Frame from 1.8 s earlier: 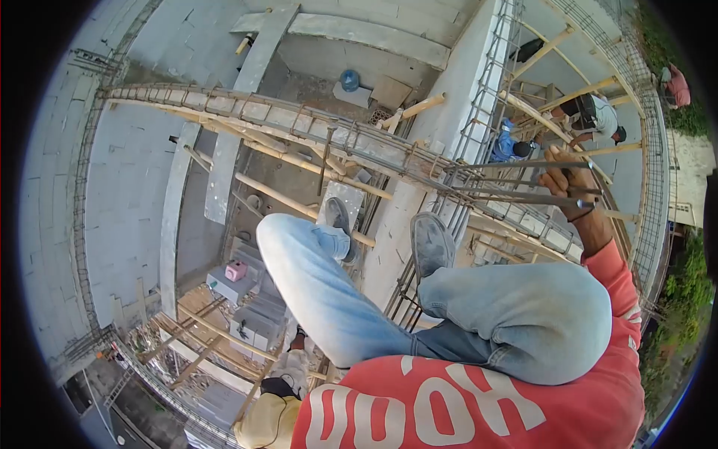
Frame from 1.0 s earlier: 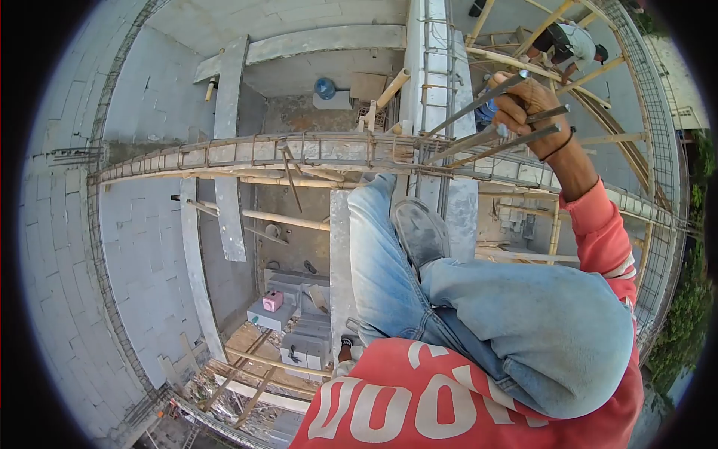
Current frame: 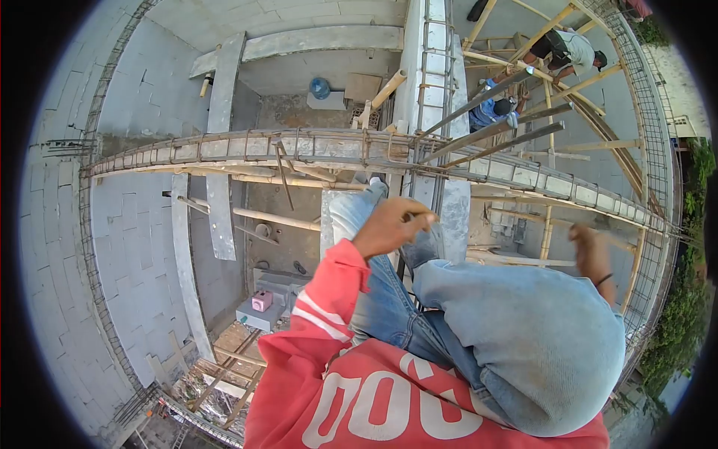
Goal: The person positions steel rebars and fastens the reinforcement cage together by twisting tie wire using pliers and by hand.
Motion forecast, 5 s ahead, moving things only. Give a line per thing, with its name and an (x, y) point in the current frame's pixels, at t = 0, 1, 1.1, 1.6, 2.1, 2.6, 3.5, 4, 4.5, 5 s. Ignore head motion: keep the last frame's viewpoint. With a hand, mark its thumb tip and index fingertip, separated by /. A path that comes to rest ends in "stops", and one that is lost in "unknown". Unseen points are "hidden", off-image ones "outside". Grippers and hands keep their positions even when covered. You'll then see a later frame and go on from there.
thin tie wire: hidden (447, 213) (451, 216) (492, 240) (428, 198) (413, 195) (391, 165) (390, 168) (388, 172) (388, 176)
left hand: (428, 218)/(431, 220) (312, 145)/(317, 142) (318, 143)/(317, 143) (324, 141)/(332, 141) (412, 183)/(424, 185) (399, 172)/(412, 174) (395, 168)/(395, 153) (386, 167)/(388, 167) stops
right hand: (581, 235)/(576, 231) (462, 233)/(460, 242) (469, 234)/(466, 240) (509, 236)/(504, 244) (442, 213)/(438, 194) (423, 203)/(423, 198) (404, 171)/(404, 165) (398, 164)/(400, 163) (401, 181)/(396, 172) (397, 179)/(396, 177)

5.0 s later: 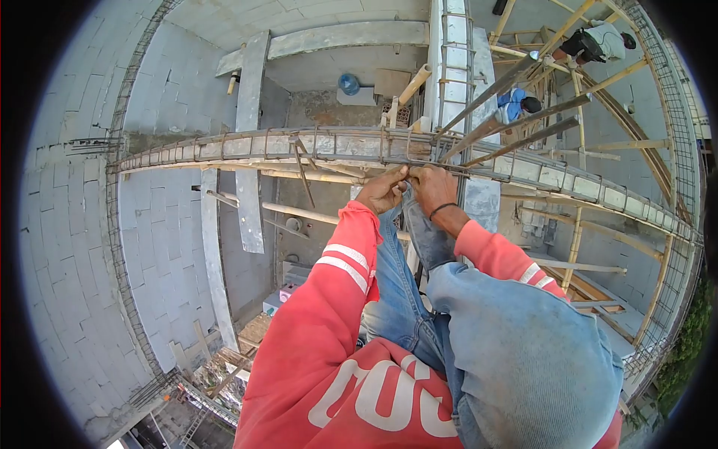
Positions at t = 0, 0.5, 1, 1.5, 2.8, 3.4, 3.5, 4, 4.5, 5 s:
long-handled steel pliers: (304, 165) (304, 165) (304, 165) (304, 165) (438, 201) (443, 193) (452, 203) (446, 192) (442, 189) (436, 188)
thin tie wire: (407, 175) (410, 174) (416, 179) (427, 180) (414, 175) (406, 169) (411, 172) stops
left hand: (401, 167)/(408, 170) (414, 166)/(415, 171) (406, 168)/(414, 173) (340, 156)/(328, 162) (406, 175)/(414, 176) (404, 165)/(408, 174) (404, 167)/(410, 173) (401, 177)/(406, 180) (408, 180)/(412, 182) (406, 177)/(410, 185)
right hand: (416, 178)/(415, 176) (413, 184)/(418, 181) (421, 183)/(425, 181) (429, 192)/(434, 182) (431, 215)/(415, 208) (451, 212)/(444, 207) (459, 219)/(456, 215) (454, 206)/(453, 206) (450, 201)/(450, 196) (442, 201)/(445, 193)

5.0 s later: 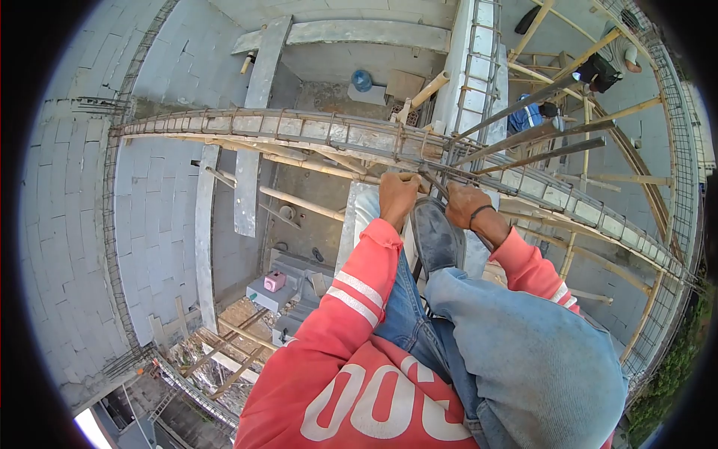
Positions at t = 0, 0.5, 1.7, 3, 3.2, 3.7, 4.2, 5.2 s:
long-handled steel pliers: (443, 192) (423, 213) (416, 203) (420, 200) (392, 209) (406, 199) (387, 205) (397, 210)
left hand: (418, 177)/(421, 185) (430, 170)/(427, 183) (425, 163)/(430, 171) (421, 157)/(422, 160) (419, 174)/(418, 183) (409, 185)/(404, 173) (403, 176)/(414, 182) (486, 88)/(479, 52)
right hand: (450, 204)/(453, 198) (417, 206)/(423, 204) (454, 235)/(464, 222) (493, 207)/(494, 202) (420, 287)/(416, 276) (418, 207)/(409, 205) (397, 220)/(397, 203) (391, 196)/(395, 203)

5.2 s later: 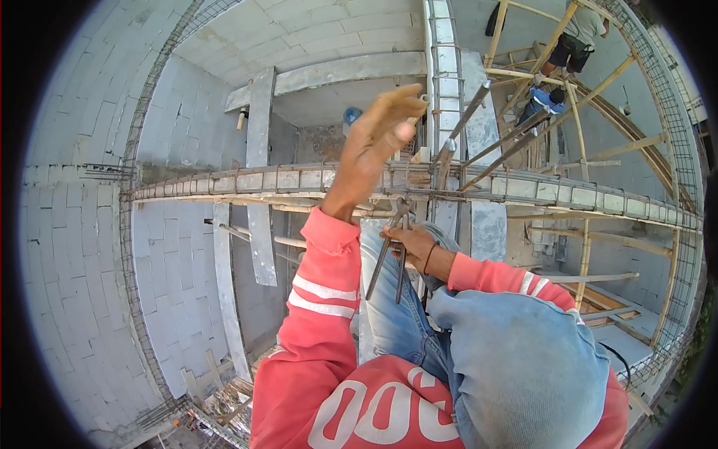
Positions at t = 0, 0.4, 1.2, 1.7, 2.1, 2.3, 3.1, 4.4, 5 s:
long-handled steel pliers: (397, 239) (415, 245) (409, 242) (404, 240) (570, 206) (566, 179) (552, 176) (475, 106) (489, 95)
left hand: (415, 122)/(414, 86) (483, 105)/(464, 131) (461, 99)/(452, 132) (393, 193)/(393, 203) (404, 142)/(411, 126) (466, 46)/(525, 90) (525, 100)/(516, 157) (547, 153)/(531, 178) (525, 135)/(526, 156)
right hand: (383, 229)/(389, 234) (416, 243)/(405, 239) (420, 243)/(409, 238) (417, 260)/(407, 257) (562, 213)/(567, 216) (565, 183)/(565, 179) (554, 189)/(553, 176) (467, 105)/(463, 101) (488, 99)/(481, 89)

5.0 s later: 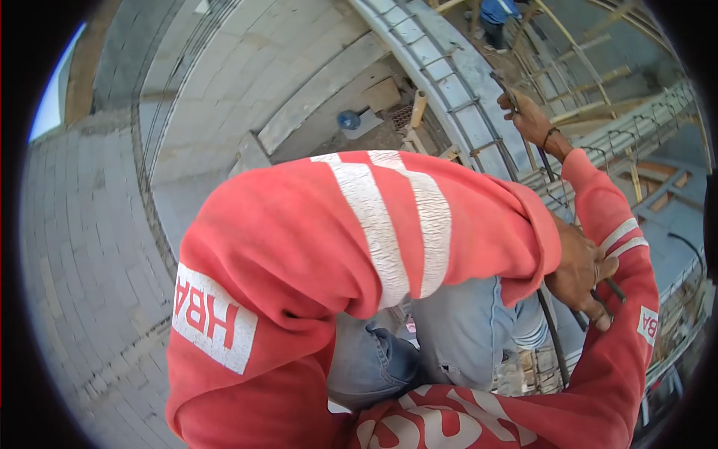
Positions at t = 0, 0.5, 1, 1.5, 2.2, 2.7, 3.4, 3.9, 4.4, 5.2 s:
long-handled steel pliers: (516, 109) (637, 256) (581, 436) (481, 321) (485, 273) (493, 272) (495, 273) (490, 284) (510, 353) (500, 276)
left hand: (603, 327)/(599, 260) (583, 294)/(602, 253) (578, 279)/(594, 248) (564, 244)/(593, 225) (488, 244)/(487, 234) (488, 244)/(491, 232) (487, 243)/(489, 235) (466, 275)/(476, 254) (492, 260)/(491, 267) (448, 335)/(443, 345)
right hand: (518, 114)/(504, 104) (635, 266)/(634, 267) outside/(562, 448) (481, 345)/(485, 333) (473, 294)/(487, 279) (489, 292)/(497, 284) (499, 301)/(511, 283) (483, 311)/(489, 294) (501, 369)/(499, 359) (505, 301)/(507, 280)

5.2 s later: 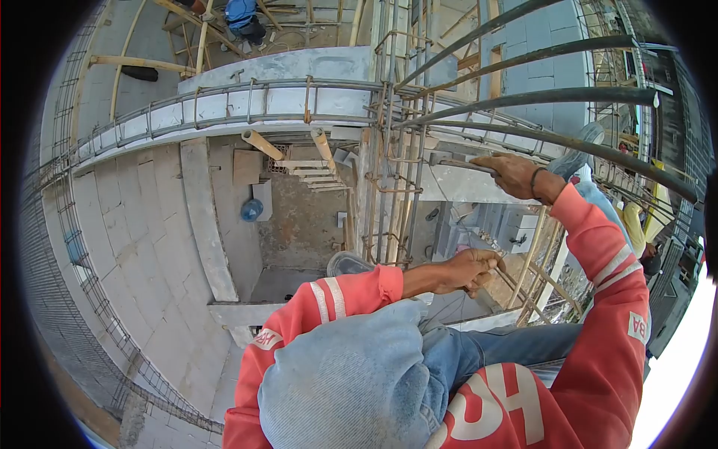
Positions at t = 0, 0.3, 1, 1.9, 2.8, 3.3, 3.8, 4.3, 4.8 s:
long-handled steel pliers: (466, 165) (460, 166) (461, 183) (462, 168) (460, 182) (462, 172) (466, 189) (402, 184) (333, 238)
left hand: (495, 264)/(502, 275) (486, 279)/(484, 281) (401, 160)/(385, 162) (409, 157)/(408, 148) (409, 156)/(408, 147) (405, 158)/(401, 149) (414, 170)/(406, 165) (349, 147)/(374, 147) (267, 166)/(295, 193)
right hand: (497, 175)/(475, 159) (493, 177)/(473, 162) (482, 212)/(483, 205) (498, 189)/(499, 172) (488, 217)/(495, 214) (490, 186)/(499, 185) (497, 206)/(482, 226) (430, 240)/(444, 216) (357, 184)/(357, 178)

